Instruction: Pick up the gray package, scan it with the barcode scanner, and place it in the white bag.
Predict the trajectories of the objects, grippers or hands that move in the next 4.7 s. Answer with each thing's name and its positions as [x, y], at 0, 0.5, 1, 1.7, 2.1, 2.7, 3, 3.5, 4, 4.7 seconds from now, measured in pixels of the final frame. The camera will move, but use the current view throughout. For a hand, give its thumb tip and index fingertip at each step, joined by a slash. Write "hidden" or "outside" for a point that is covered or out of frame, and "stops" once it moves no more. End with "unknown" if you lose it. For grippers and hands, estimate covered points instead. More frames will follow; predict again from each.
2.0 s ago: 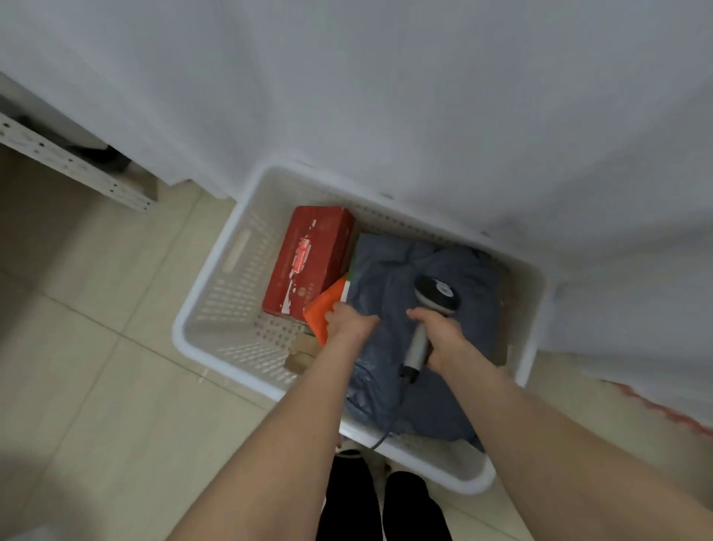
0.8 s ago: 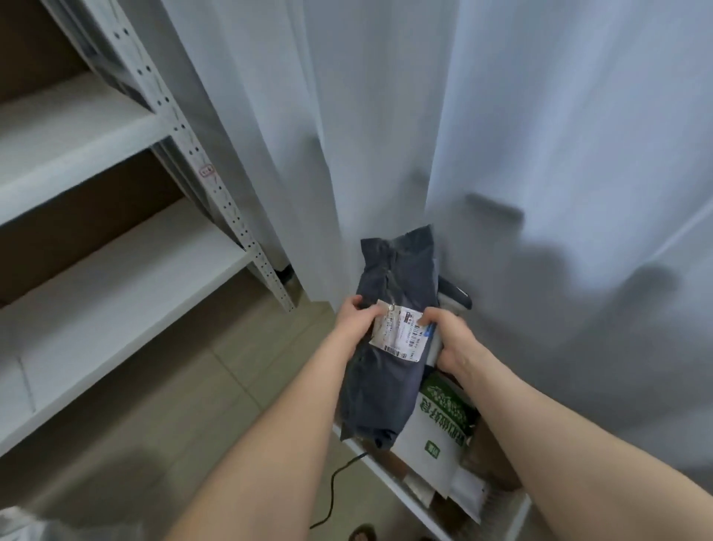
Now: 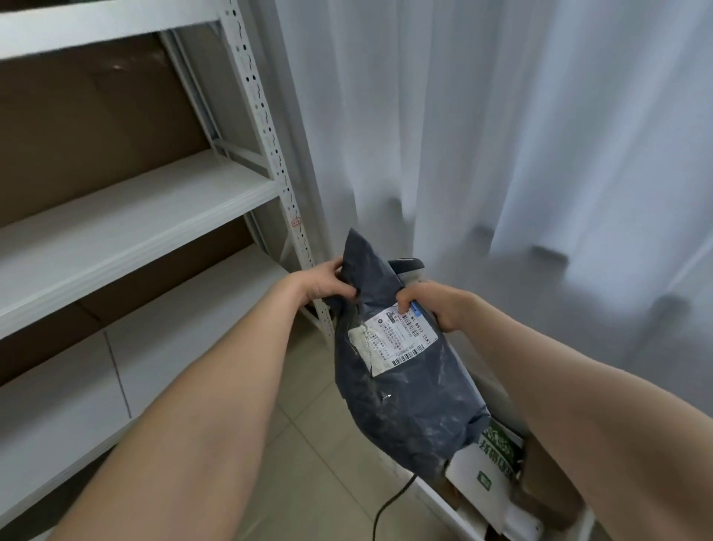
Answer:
gray plastic package: [401, 363] [359, 372] [354, 358] [326, 302] [327, 310] [317, 315] [288, 314] [230, 344] outside outside
corded barcode scanner: [408, 271] [389, 268] [397, 266] [398, 293] [395, 293] [390, 287] [383, 302] [348, 357] [241, 500] outside
left hand: [359, 301]/[360, 268] [336, 302]/[330, 287] [328, 305]/[315, 290] [300, 295]/[282, 303] [305, 298]/[287, 308] [300, 299]/[284, 310] [278, 297]/[262, 309] [222, 327]/[215, 340] [55, 492]/[70, 492] outside
right hand: [401, 316]/[396, 313] [382, 307]/[382, 301] [383, 287]/[392, 287] [379, 299]/[380, 299] [375, 297]/[377, 298] [371, 291]/[371, 291] [358, 300]/[366, 301] [324, 334]/[334, 353] [185, 484]/[233, 467] outside

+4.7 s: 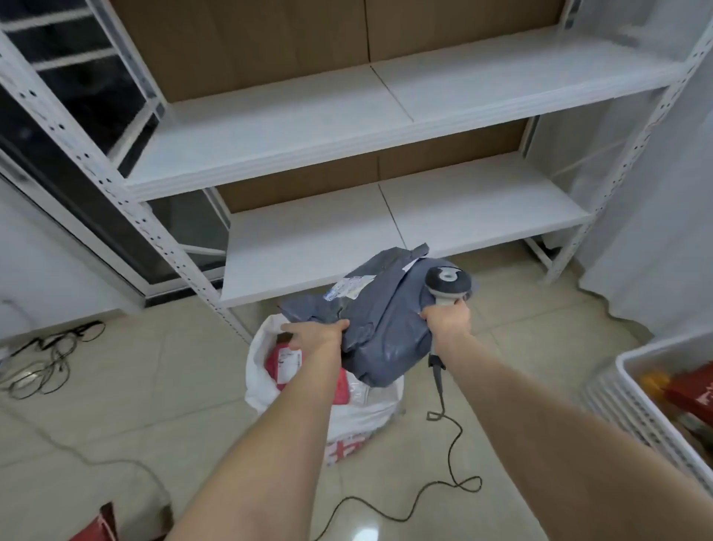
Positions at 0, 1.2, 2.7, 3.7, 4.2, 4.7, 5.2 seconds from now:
gray plastic package: [379, 312] [294, 355] [302, 360] stops
corded barcode scanner: [447, 301] [324, 353] [342, 401] [351, 340] [360, 345] [351, 324] [313, 322]
white woven bag: [329, 390] [329, 390] [300, 368] [289, 352] [302, 348] [278, 353] [265, 362]
left hand: [348, 316]/[302, 328] [298, 388]/[300, 359] [302, 438]/[304, 427] [293, 343]/[297, 334] [290, 326]/[289, 318] [257, 322]/[253, 307] [257, 365]/[255, 358]
right hand: [425, 311]/[441, 299] [314, 365]/[318, 362] [333, 407]/[334, 407] [336, 341]/[343, 343] [353, 351]/[355, 350] [343, 332]/[347, 329] [306, 330]/[306, 329]

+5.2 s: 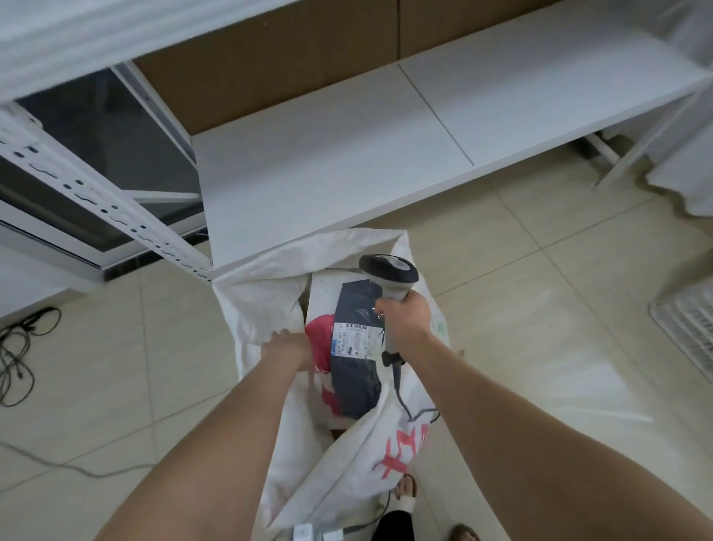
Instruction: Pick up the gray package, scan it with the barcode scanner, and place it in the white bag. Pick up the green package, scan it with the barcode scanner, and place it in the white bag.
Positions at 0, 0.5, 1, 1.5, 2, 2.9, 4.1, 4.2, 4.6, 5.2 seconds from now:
corded barcode scanner: [392, 292] [423, 302] [475, 293] outside outside outside outside outside hidden hidden
white woven bag: [334, 374] [339, 372] [410, 397] stops
left hand: [305, 364]/[297, 350] [327, 369]/[319, 356] [380, 297]/[378, 291] outside outside outside outside outside outside unknown
right hand: [383, 308]/[384, 305] [414, 313]/[420, 315] [455, 304]/[458, 305] outside outside outside outside outside unknown

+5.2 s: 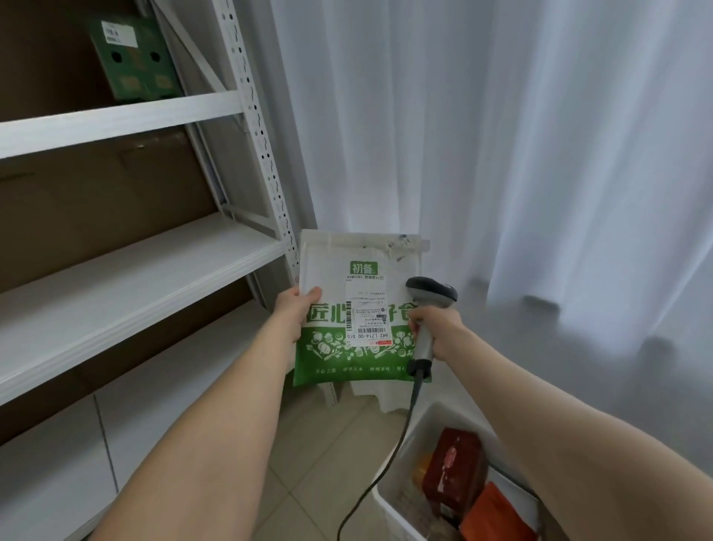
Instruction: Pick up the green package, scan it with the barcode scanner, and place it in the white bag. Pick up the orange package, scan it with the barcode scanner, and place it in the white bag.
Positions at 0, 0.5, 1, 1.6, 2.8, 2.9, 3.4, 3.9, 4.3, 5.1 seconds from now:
green and white package: [361, 309] [358, 293] [352, 290] [339, 290] outside outside outside outside outside outside
corded barcode scanner: [428, 315] [434, 313] [425, 324] [414, 323] outside outside outside outside outside outside
left hand: [324, 291]/[318, 292] [336, 331]/[329, 324] [329, 329]/[324, 322] [317, 329]/[312, 323] outside outside outside outside outside outside
right hand: [410, 325]/[417, 320] [415, 318]/[419, 314] [406, 329]/[406, 324] [396, 329]/[397, 325] outside outside outside outside outside outside

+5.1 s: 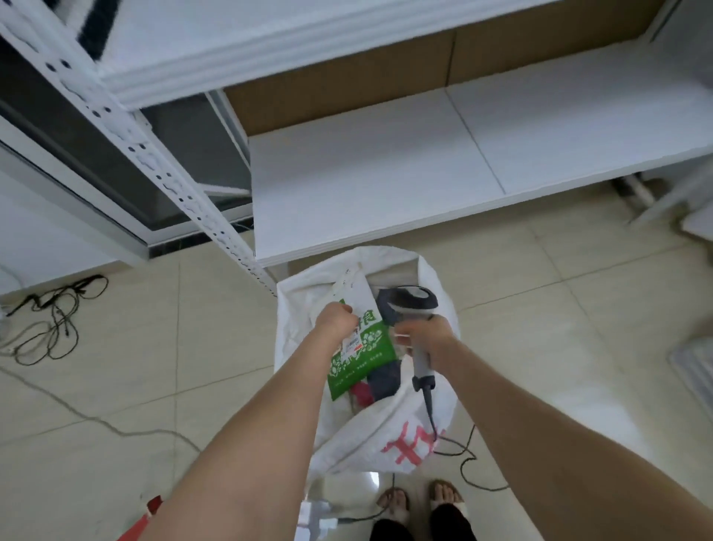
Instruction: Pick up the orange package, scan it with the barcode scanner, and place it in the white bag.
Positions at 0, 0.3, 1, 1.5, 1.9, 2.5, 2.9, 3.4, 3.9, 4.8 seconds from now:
green and white package: [356, 335] [402, 400] stops
corded barcode scanner: [417, 323] [588, 281] outside outside outside outside outside outside outside hidden
left hand: [353, 320]/[349, 311] [483, 251]/[478, 238] outside outside outside outside outside outside outside outside
right hand: [395, 336]/[399, 333] [547, 285]/[560, 280] outside outside outside outside outside outside outside unknown

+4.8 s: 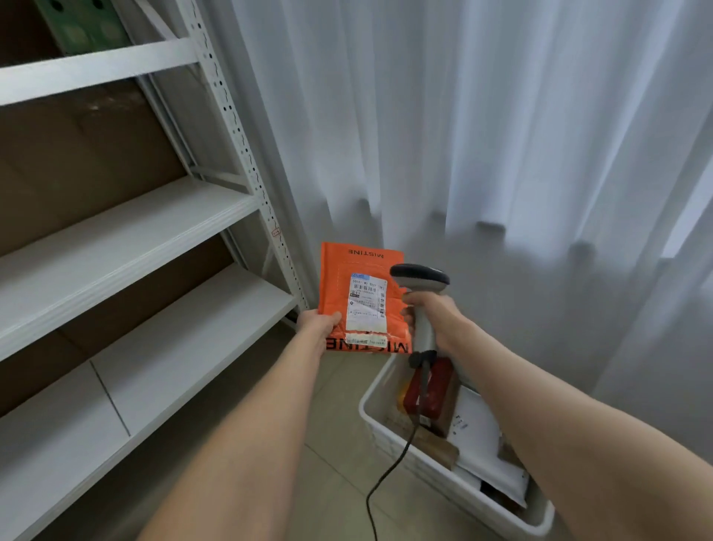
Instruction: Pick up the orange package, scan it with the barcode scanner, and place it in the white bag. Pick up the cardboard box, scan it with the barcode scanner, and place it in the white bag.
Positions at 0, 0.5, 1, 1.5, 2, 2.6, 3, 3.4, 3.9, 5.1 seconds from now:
orange package: [364, 298] [317, 297] [288, 299] [268, 314] [201, 388] outside outside outside outside hidden
corded barcode scanner: [421, 302] [356, 301] [318, 302] [304, 321] [245, 419] outside outside outside outside outside
left hand: [343, 319]/[338, 319] [295, 316]/[290, 317] [261, 318]/[257, 318] [234, 332]/[238, 332] [160, 430]/[160, 418] outside outside outside outside outside/[61, 533]
right hand: [403, 305]/[404, 303] [336, 304]/[335, 302] [299, 306]/[299, 306] [282, 324]/[290, 321] [220, 429]/[233, 417] outside outside outside outside outside

